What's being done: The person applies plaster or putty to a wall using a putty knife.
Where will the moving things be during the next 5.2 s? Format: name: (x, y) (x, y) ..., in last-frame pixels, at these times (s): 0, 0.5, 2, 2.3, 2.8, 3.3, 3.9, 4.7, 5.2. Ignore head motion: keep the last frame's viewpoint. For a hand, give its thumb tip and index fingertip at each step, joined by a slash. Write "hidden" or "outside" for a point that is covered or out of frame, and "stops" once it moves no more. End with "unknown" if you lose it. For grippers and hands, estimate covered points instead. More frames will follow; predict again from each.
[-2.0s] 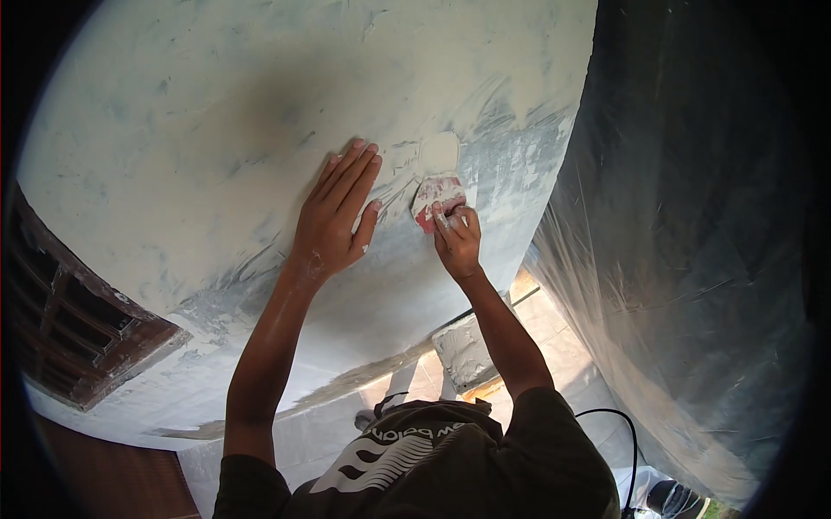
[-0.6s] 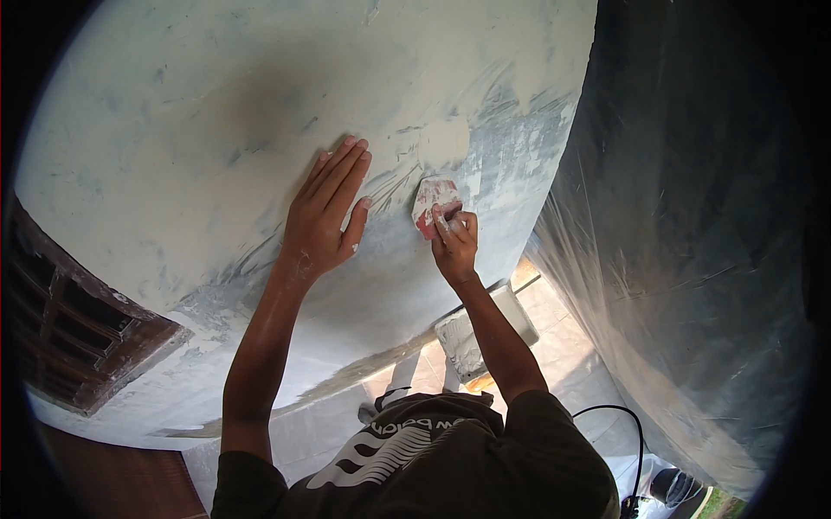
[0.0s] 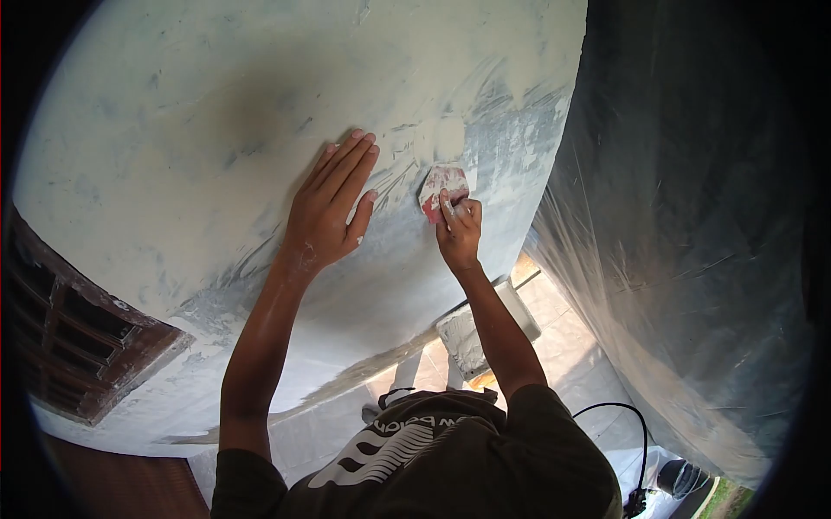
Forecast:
red plaster-covered putty knife: (443, 189) (451, 162) (456, 181) (440, 151) (374, 189) (411, 151) (445, 150) (425, 154) (406, 204)
left hand: (366, 189)/(375, 147) (375, 187)/(385, 144) (335, 201)/(347, 160) (321, 211)/(332, 172) (305, 215)/(319, 173) unknown
right hand: (441, 216)/(439, 191) (447, 192)/(446, 163) (449, 201)/(445, 193) (427, 182)/(437, 158) (362, 221)/(376, 193) (396, 184)/(410, 157) (436, 179)/(446, 153) (411, 189)/(422, 162) (393, 237)/(396, 218)

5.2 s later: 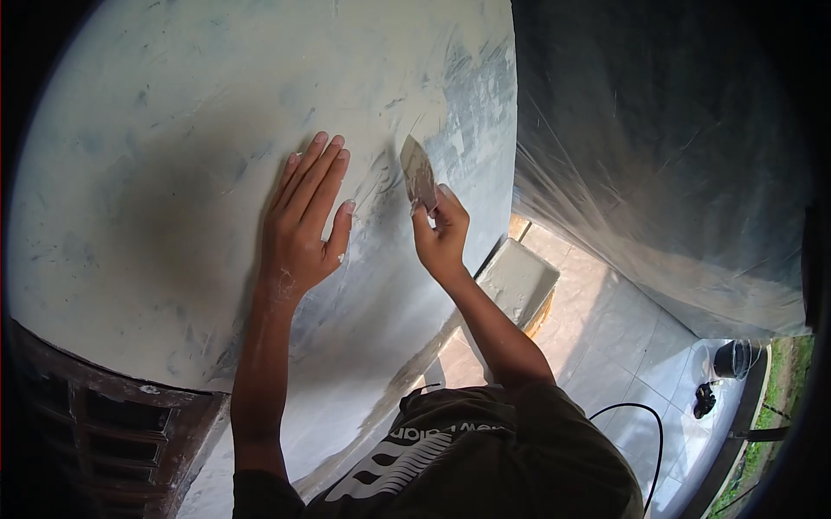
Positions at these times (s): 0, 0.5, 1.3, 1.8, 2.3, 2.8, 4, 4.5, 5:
red plaster-covered putty knife: (418, 173) (452, 140) (381, 175) (364, 190) (395, 151) (419, 119) (439, 156) (432, 180) (425, 150)
right hand: (416, 208)/(413, 189) (446, 165)/(442, 150) (385, 210)/(388, 174) (369, 224)/(372, 189) (397, 187)/(400, 155) (420, 159)/(423, 128) (432, 189)/(440, 156) (427, 203)/(437, 173) (421, 184)/(428, 154)

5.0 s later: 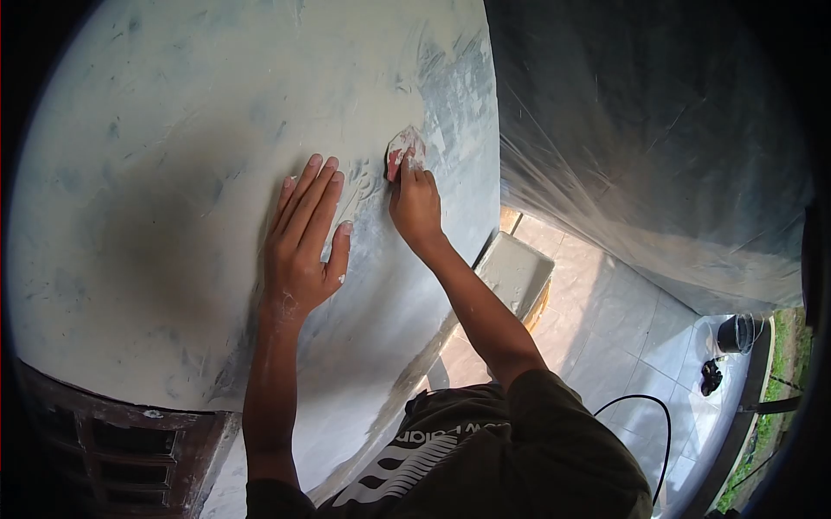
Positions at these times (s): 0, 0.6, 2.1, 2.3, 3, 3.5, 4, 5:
red plaster-covered putty knife: (404, 152) (401, 123) (415, 126) (385, 181) (390, 126) (421, 147) (384, 135) (416, 104)
right hand: (403, 187)/(408, 155) (400, 160)/(404, 127) (410, 163)/(415, 129) (387, 218)/(388, 182) (393, 164)/(391, 132) (418, 183)/(410, 168) (386, 177)/(386, 140) (412, 141)/(414, 107)

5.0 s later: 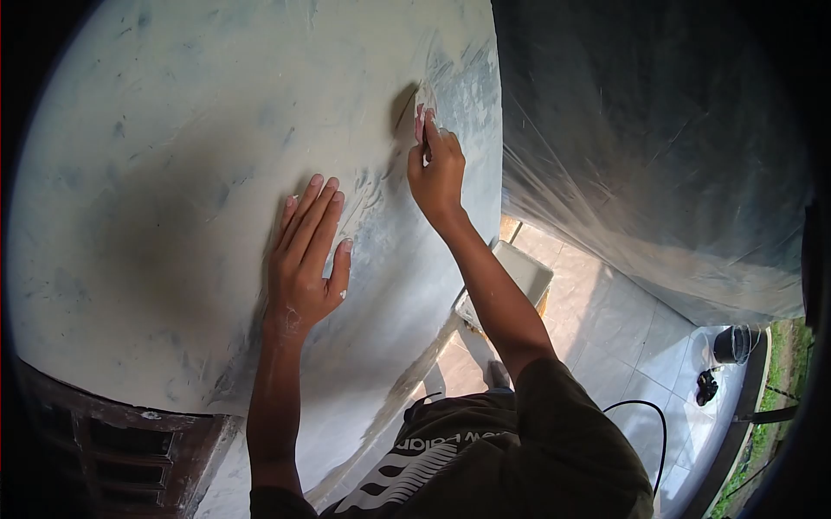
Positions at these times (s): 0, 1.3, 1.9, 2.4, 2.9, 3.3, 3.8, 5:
red plaster-covered putty knife: (423, 114) (394, 139) (399, 157) (397, 163) (389, 168) (407, 162) (453, 156) (388, 183)
right hand: (419, 151)/(422, 117) (397, 186)/(402, 150) (400, 195)/(405, 158) (397, 202)/(404, 164) (393, 207)/(395, 171) (400, 205)/(411, 166) (448, 182)/(455, 154) (393, 220)/(393, 190)

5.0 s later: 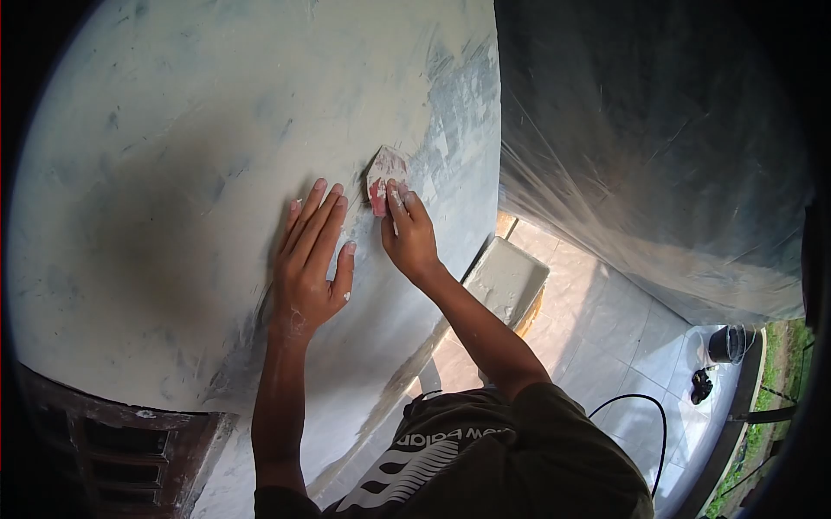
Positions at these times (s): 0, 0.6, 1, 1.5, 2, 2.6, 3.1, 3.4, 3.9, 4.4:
red plaster-covered putty knife: (386, 178) (419, 128) (375, 212) (401, 162) (420, 174) (422, 170) (371, 233) (388, 188) (396, 185) (381, 221)
right hand: (391, 215)/(391, 184) (419, 164)/(425, 135) (381, 248)/(381, 216) (400, 201)/(403, 171) (412, 209)/(415, 178) (416, 202)/(419, 172) (381, 263)/(379, 234) (386, 230)/(388, 201) (390, 216)/(393, 189) (375, 251)/(377, 222)

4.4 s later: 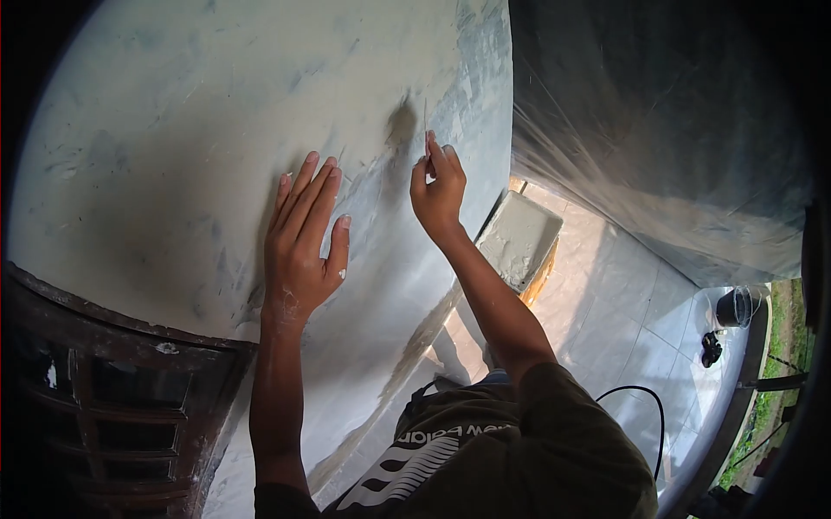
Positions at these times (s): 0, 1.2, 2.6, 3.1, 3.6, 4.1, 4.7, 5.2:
red plaster-covered putty knife: (427, 135) (369, 199) (404, 146) (379, 188) (363, 183) (376, 155) (371, 171) (370, 159)
left hand: (330, 218)/(334, 169) (343, 201)/(348, 153) (339, 204)/(344, 156) unknown
right hand: (422, 163)/(425, 135) (380, 229)/(378, 198) (407, 187)/(408, 156) (389, 223)/(386, 192) (378, 218)/(375, 188) (385, 193)/(383, 162) (385, 205)/(381, 175) (382, 193)/(379, 165)

